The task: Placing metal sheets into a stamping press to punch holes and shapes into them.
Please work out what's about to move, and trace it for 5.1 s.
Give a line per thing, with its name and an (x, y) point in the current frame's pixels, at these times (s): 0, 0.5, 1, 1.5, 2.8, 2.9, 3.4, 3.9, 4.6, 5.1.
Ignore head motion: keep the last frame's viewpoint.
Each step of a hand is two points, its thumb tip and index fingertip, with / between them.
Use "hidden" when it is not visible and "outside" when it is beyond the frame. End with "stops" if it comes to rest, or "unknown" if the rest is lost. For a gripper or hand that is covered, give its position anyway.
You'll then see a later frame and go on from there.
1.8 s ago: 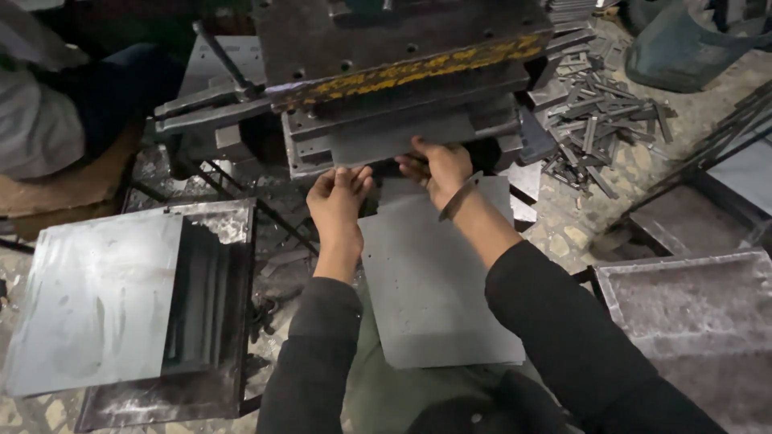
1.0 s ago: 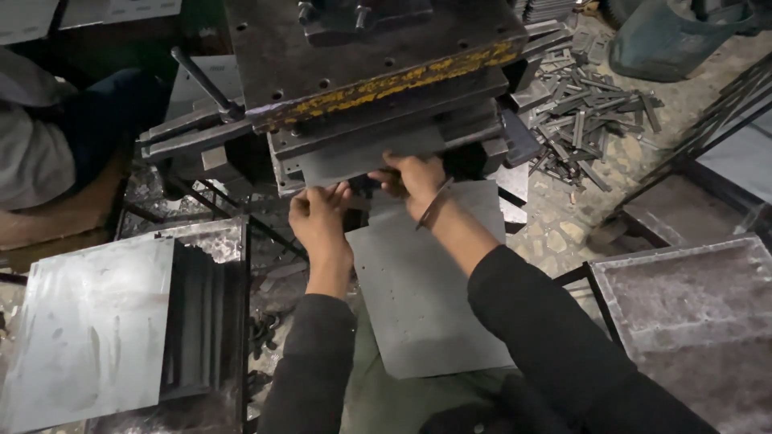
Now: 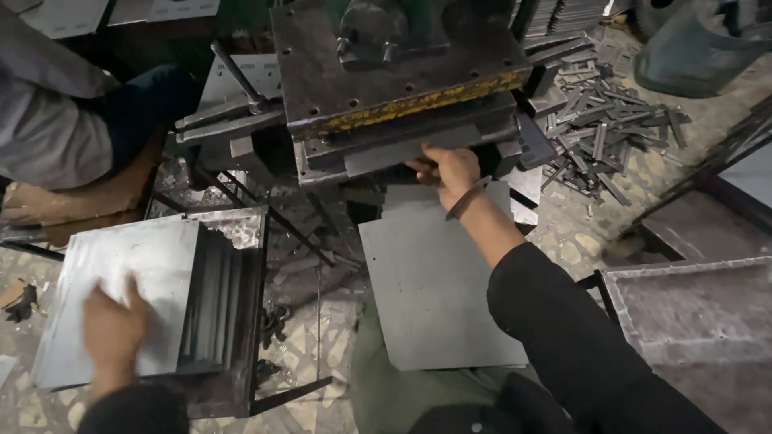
grey metal sheet: (410, 147) (440, 234) (445, 288) (445, 288) (445, 288) (445, 288) (445, 288) hidden hidden hidden
grey metal sheet: (121, 299) (155, 314) (401, 230) (395, 147) (407, 144) (407, 153) (415, 156) (442, 292) stops
grey metal sheet: hidden (110, 298) (110, 298) (110, 298) (110, 298) (121, 318) (157, 327) (228, 295) (391, 143) (406, 144)
left hand: (137, 280)/(105, 283) (188, 351)/(164, 329) (335, 277)/(347, 262) (340, 176)/(338, 183) (168, 297)/(125, 298) (209, 321)/(148, 312) (202, 355)/(175, 329) (164, 359)/(156, 359) (344, 180)/(351, 183) (350, 170)/(364, 178)
right hand: (427, 146)/(423, 151) (484, 310)/(477, 319) (453, 326)/(442, 310) (417, 154)/(425, 160) (431, 148)/(431, 153) (430, 149)/(429, 157) (444, 192)/(438, 183) (489, 361)/(480, 382) (417, 158)/(423, 164) (430, 148)/(438, 153)

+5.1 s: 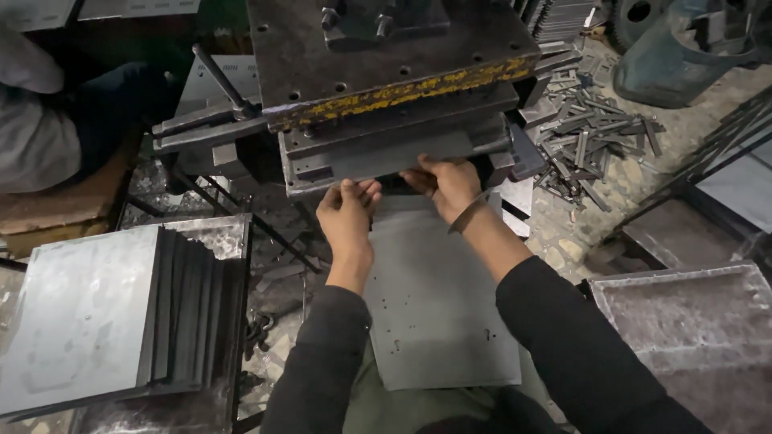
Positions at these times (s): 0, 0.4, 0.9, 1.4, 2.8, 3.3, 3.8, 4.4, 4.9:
grey metal sheet: (401, 154) (402, 155) (400, 159) (400, 159) (434, 311) (434, 311) (434, 311) (434, 311) hidden
grey metal sheet: (77, 317) (77, 317) (92, 332) (109, 338) (384, 161) (387, 160) (396, 160) (393, 158) (443, 270)
grey metal sheet: hidden hidden hidden (64, 324) (64, 324) (64, 324) (64, 324) (89, 325) (109, 297)
left hand: (342, 179)/(356, 188) (222, 230)/(229, 236) (178, 335)/(116, 327) (184, 355)/(132, 334) (336, 188)/(338, 189) (331, 186)/(338, 188) (252, 233)/(258, 229) (167, 334)/(119, 328) (133, 327)/(113, 334)
right hand: (422, 157)/(430, 162) (425, 155)/(428, 162) (422, 158)/(418, 165) (428, 172)/(420, 177) (405, 164)/(406, 172) (409, 157)/(418, 162) (417, 158)/(423, 161) (422, 155)/(416, 158) (481, 349)/(470, 361)

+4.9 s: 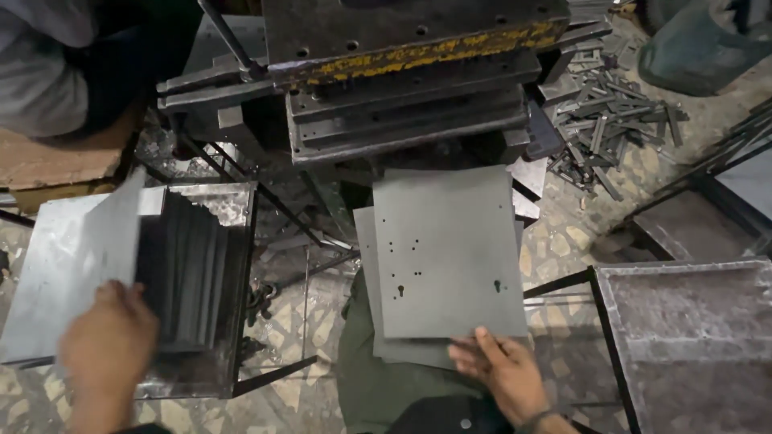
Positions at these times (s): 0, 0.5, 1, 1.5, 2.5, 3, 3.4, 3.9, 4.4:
grey metal sheet: (449, 253) (449, 284) (449, 284) (449, 284) (449, 284) (449, 284) (449, 284) hidden hidden
grey metal sheet: (106, 265) (368, 236) (408, 179) (400, 126) (416, 126) (411, 132) (428, 184) (448, 290) (448, 290)
grey metal sheet: (48, 275) (48, 275) (48, 275) (48, 275) (48, 275) (111, 288) (104, 282) (247, 260) (424, 192)
left hand: (132, 297)/(113, 303) (290, 269)/(296, 265) (342, 224)/(353, 226) (333, 157)/(344, 162) (102, 251)/(68, 260) (169, 331)/(135, 308) (141, 325)/(117, 315) (163, 385)/(147, 332) (348, 233)/(364, 229)
right hand: (481, 335)/(469, 346) (426, 341)/(414, 315) (447, 226)/(445, 243) (419, 133)/(421, 139) (440, 136)/(434, 140) (435, 135)/(429, 138) (465, 250)/(451, 249) (444, 368)/(430, 369) (452, 269)/(442, 271)

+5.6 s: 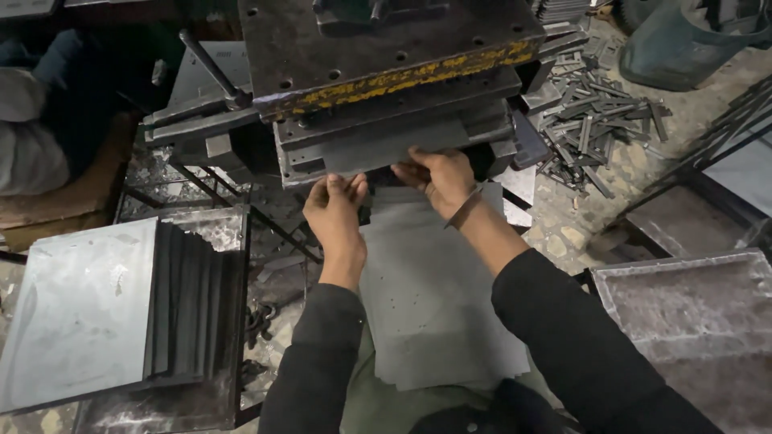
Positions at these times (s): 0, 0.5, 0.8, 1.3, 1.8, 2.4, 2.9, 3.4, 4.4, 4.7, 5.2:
grey metal sheet: (393, 146) (387, 146) (399, 147) (402, 146) (400, 145) (405, 169) (443, 310) stops
grey metal sheet: (78, 313) (78, 313) (78, 313) (78, 313) (90, 319) (96, 324) (111, 321) (318, 271) (391, 164) (393, 148) (401, 148)
left hand: (328, 177)/(341, 177) (316, 180)/(326, 180) (329, 178)/(341, 177) (227, 204)/(250, 208) (171, 325)/(104, 326) (178, 342)/(116, 330) (145, 362)/(113, 344) (249, 324)/(245, 324) (333, 203)/(341, 199) (330, 178)/(340, 179) (331, 178)/(344, 179)
right hand: (408, 145)/(415, 151) (398, 151)/(402, 157) (414, 149)/(419, 154) (420, 148)/(430, 153) (421, 144)/(414, 149) (434, 199)/(425, 197) (487, 360)/(476, 385) (436, 363)/(423, 348) (413, 168)/(410, 181) (406, 147)/(411, 154) (416, 145)/(420, 152)

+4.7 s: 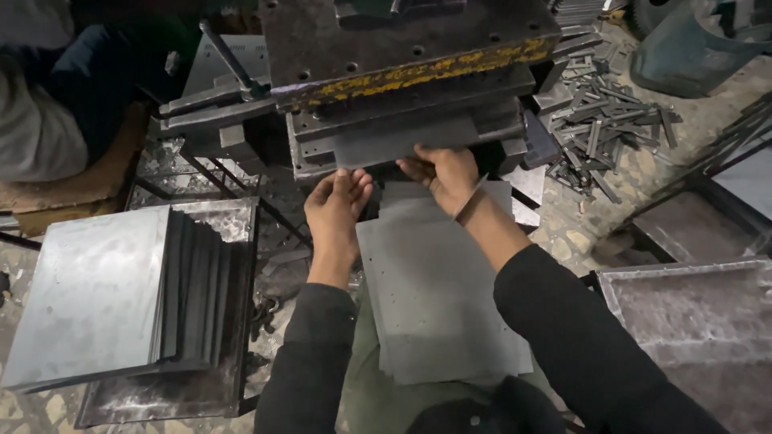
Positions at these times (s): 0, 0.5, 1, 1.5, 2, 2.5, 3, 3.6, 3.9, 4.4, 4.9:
grey metal sheet: (405, 140) (413, 140) (414, 139) (413, 141) (425, 185) (439, 291) stops
grey metal sheet: (89, 295) (89, 295) (89, 295) (89, 295) (118, 306) (137, 274) (409, 211) (409, 197) (402, 151) (402, 140) (404, 141)
left hand: (340, 171)/(349, 172) (341, 170)/(354, 172) (145, 259)/(112, 264) (159, 296)/(123, 293) (193, 309)/(151, 302) (66, 419)/(42, 328) (337, 231)/(341, 231) (348, 262)/(347, 254) (341, 181)/(344, 180) (337, 168)/(347, 172) (347, 169)/(355, 169)
right hand: (416, 142)/(420, 150) (425, 141)/(429, 147) (430, 145)/(425, 148) (428, 142)/(424, 148) (446, 253)/(434, 253) (470, 355)/(455, 369) (447, 278)/(439, 274) (452, 257)/(448, 253) (428, 167)/(432, 173) (421, 147)/(428, 150) (433, 144)/(437, 145)

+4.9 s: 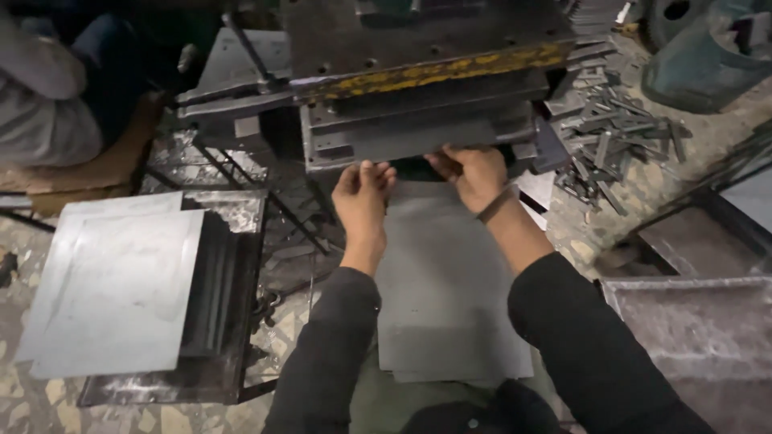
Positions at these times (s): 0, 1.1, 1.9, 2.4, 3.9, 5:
grey metal sheet: (422, 136) (402, 134) (445, 281) stops
grey metal sheet: (118, 292) (118, 292) (87, 260) (138, 260) (422, 164) (430, 131)
left hand: (361, 163)/(368, 164) (223, 273)/(178, 257) outside (203, 252)/(150, 254) (364, 155)/(366, 159) (370, 152)/(368, 154)
right hand: (447, 143)/(451, 144) (446, 129)/(438, 132) (492, 332)/(485, 346) (474, 335)/(469, 354) (452, 198)/(447, 201) (443, 133)/(447, 140)

